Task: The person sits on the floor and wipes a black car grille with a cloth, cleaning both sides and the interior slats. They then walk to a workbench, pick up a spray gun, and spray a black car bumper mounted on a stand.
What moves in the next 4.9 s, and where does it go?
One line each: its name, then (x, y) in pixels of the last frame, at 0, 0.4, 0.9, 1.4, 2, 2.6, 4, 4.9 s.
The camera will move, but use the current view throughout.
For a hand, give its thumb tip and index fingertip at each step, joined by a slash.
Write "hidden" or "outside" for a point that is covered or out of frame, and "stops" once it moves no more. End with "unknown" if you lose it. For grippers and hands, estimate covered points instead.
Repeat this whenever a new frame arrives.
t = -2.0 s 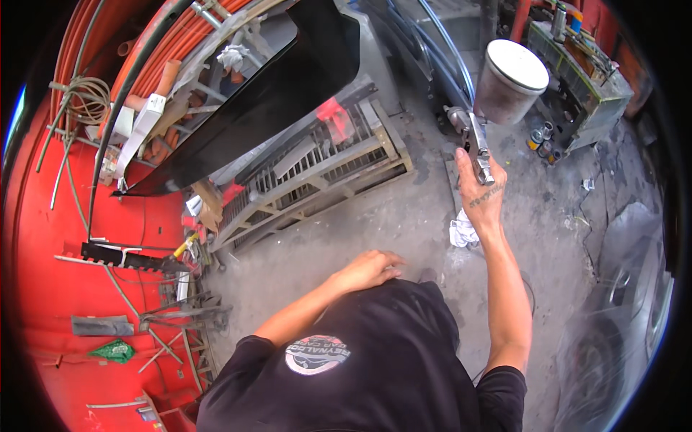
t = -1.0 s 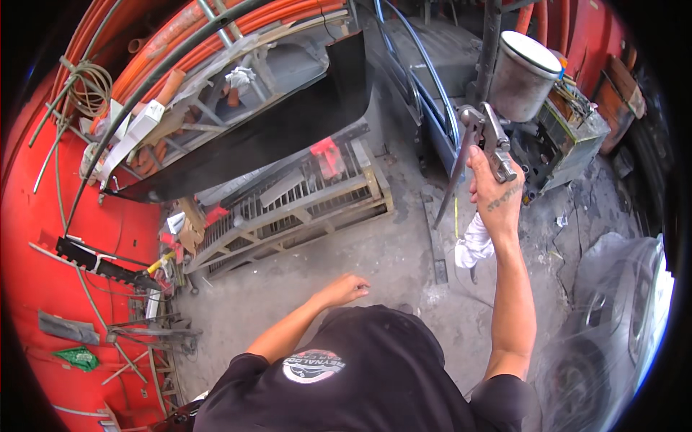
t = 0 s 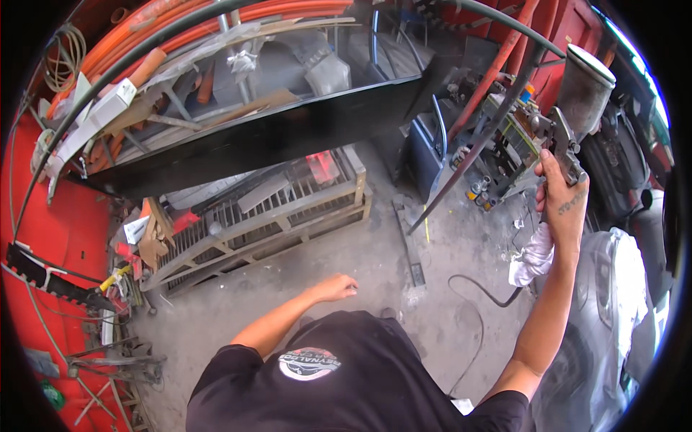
metal spray gun with white-lidded cup: (566, 132) (296, 163) (241, 178) (555, 120) (130, 227) (55, 257) (61, 241) (87, 272)
black air hose: (492, 297) (333, 406) (318, 345) (422, 325) (164, 351) hidden (117, 339) (118, 304)
left hand: (355, 295)/(356, 288) (312, 305)/(315, 298) (305, 317)/(307, 311) (293, 321)/(295, 316) (241, 328)/(250, 317) (214, 345)/(225, 336) (163, 353)/(170, 352) (147, 319)/(155, 321)
right hand: (540, 150)/(536, 167) (285, 230)/(294, 216) (243, 241)/(254, 229) (522, 145)/(519, 166) (140, 258)/(156, 267) (64, 289)/(62, 274) (67, 262)/(66, 260) (87, 266)/(94, 266)

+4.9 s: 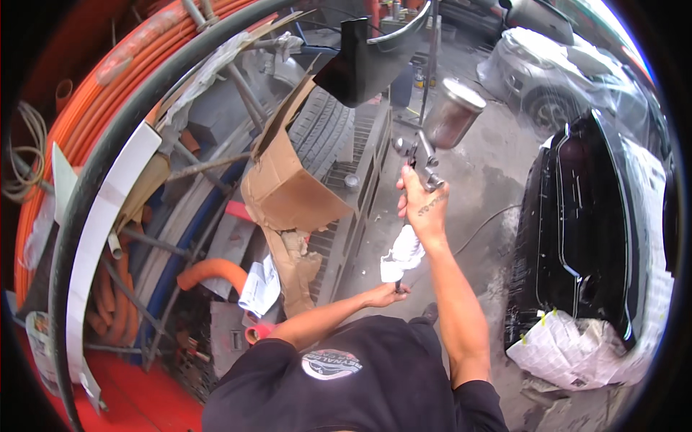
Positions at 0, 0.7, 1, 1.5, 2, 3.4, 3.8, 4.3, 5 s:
metal spray gun with white-lidded cup: (431, 147) (430, 165) (435, 164) (451, 126) (463, 126) (477, 26) (475, 21) (473, 47) (451, 105)
black air hose: (398, 285) (389, 286) (388, 292) (414, 269) (431, 240) (484, 109) (474, 97) (483, 139) (468, 188)
left hand: (406, 297)/(409, 291) (397, 302)/(400, 296) (396, 307)/(398, 301) (416, 280)/(417, 273) (413, 255)/(408, 249) (470, 149)/(458, 143) (471, 131)/(457, 127) (462, 176)/(454, 173) (443, 224)/(436, 221)
right hand: (406, 168)/(402, 175) (409, 177)/(400, 182) (410, 175)/(401, 181) (426, 157)/(412, 154) (450, 153)/(448, 161) (476, 34)/(476, 41) (469, 27)/(470, 31) (474, 60)/(473, 62) (472, 124)/(462, 111)

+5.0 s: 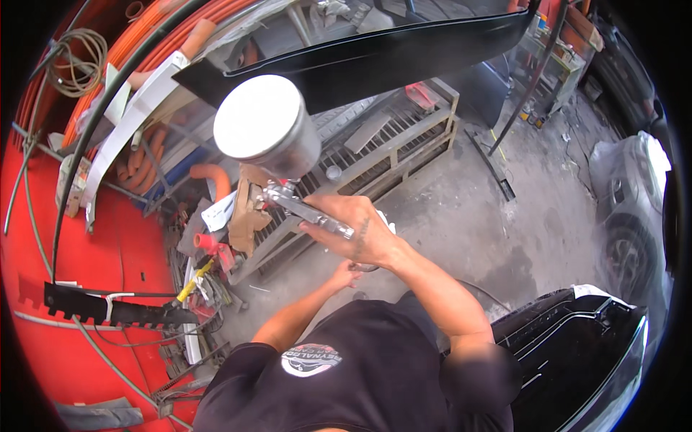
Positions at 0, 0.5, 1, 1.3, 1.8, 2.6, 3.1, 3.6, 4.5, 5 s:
metal spray gun with white-lidded cup: (288, 186) (504, 118) (566, 92) (554, 101) (455, 146) (339, 184) (468, 139) (540, 109) (365, 178) (251, 210)
black air hose: (365, 269) (444, 244) (500, 193) (479, 190) (400, 239) (345, 242) (414, 215) (468, 185) (352, 254) (394, 293)
left hand: (363, 272)/(362, 264) (403, 259)/(404, 250) (455, 224)/(452, 210) (439, 222)/(435, 210) (367, 261)/(365, 252) (330, 264)/(327, 259) (380, 243)/(375, 231) (437, 212)/(431, 200) (339, 260)/(339, 254) (323, 268)/(325, 263)
right hand: (311, 224)/(310, 199) (489, 145)/(489, 141) (552, 100)/(549, 105) (539, 105)/(539, 108) (440, 165)/(445, 156) (341, 201)/(346, 189) (455, 153)/(459, 147) (525, 111)/(524, 109) (356, 204)/(364, 194) (246, 243)/(248, 229)

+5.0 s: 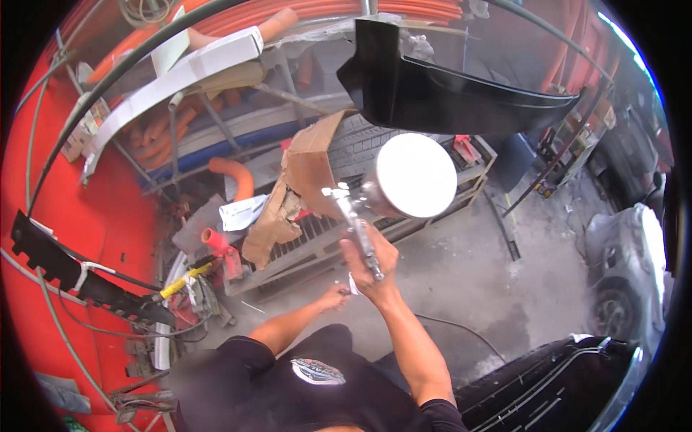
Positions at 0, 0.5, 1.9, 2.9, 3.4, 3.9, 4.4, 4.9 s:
metal spray gun with white-lidded cup: (365, 203) (360, 231) (415, 280) (586, 250) (608, 199) (610, 164) (615, 136) (608, 125)
black air hose: (449, 323) (354, 335) (335, 317) (574, 311) (543, 239) (575, 222) (613, 173) (614, 157)
dark metal tube stand: (562, 151) (562, 151) (562, 151) (562, 151) (562, 151) (562, 151) (562, 151) (524, 148)
left hand: (350, 297)/(351, 292) (353, 332)/(357, 327) (351, 308)/(361, 306) (456, 272)/(457, 262) (505, 255)/(502, 252) (541, 247)/(536, 245) (551, 171)/(539, 168) (562, 134)/(554, 137)
right hand: (344, 241)/(353, 224) (340, 267)/(354, 249) (352, 285)/(363, 287) (564, 254)/(567, 248) (598, 200)/(597, 198) (607, 171)/(604, 170) (613, 142)/(608, 140) (610, 130)/(603, 129)

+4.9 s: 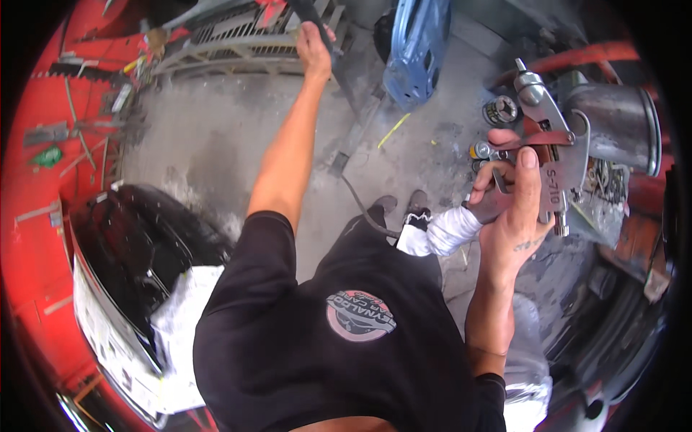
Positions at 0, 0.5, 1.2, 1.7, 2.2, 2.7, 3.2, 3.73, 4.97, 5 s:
metal spray gun with white-lidded cup: (562, 140) (569, 141) (570, 244) (482, 110) (398, 43) (322, 124) (278, 147) (242, 121) (164, 101) (160, 93)
black air hose: (365, 214) (398, 240) (374, 282) (405, 228) (430, 179) hidden hidden hidden (269, 92) (275, 61)
long black car bumper panel: hidden hidden (99, 129) (95, 142) (57, 116) stops
dark metal tube stand: (319, 35) (299, 82) (214, 183) (204, 204) (160, 155) stops
left hand: (302, 24)/(326, 30) (273, 68)/(294, 64) (210, 200)/(241, 171) (208, 213)/(233, 185) (295, 165)/(272, 151) (337, 105)/(221, 34) (221, 142)/(164, 106) (179, 113)/(130, 100) (112, 77)/(73, 95) (122, 83)/(83, 102)
right hand: (528, 150)/(521, 123) (554, 167)/(537, 133) (649, 215)/(597, 112) unknown

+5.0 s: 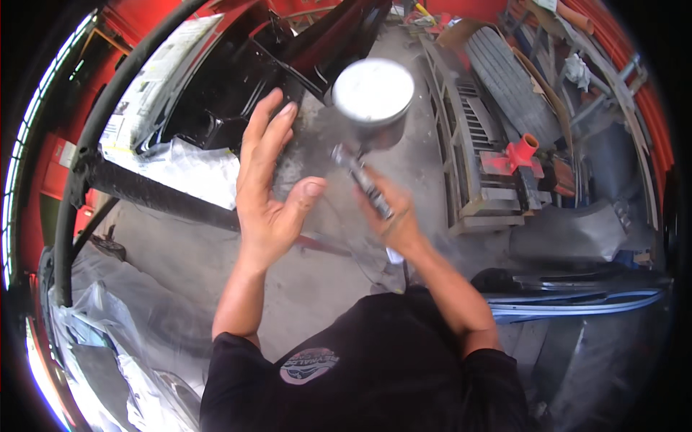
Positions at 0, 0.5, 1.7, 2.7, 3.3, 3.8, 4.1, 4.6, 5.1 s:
metal spray gun with white-lidded cup: (363, 153) hidden (446, 45) (422, 40) outside outside outside outside outside
black air hose: (402, 279) (401, 243) (465, 153) (464, 146) (471, 81) (473, 82) (472, 72) (475, 89) (466, 78)
left hand: (335, 182)/(307, 116) (387, 280)/(387, 271) (399, 200)/(389, 202) (409, 193)/(399, 196) (418, 137)/(410, 141) (410, 136)/(403, 141) (411, 137)/(405, 141) (415, 140)/(408, 145) (415, 147)/(406, 152)
right hand: (361, 196)/(363, 171) (442, 1)/(441, 2) (452, 63)/(451, 65) (434, 55)/(426, 51) outside outside outside outside/(435, 7) outside

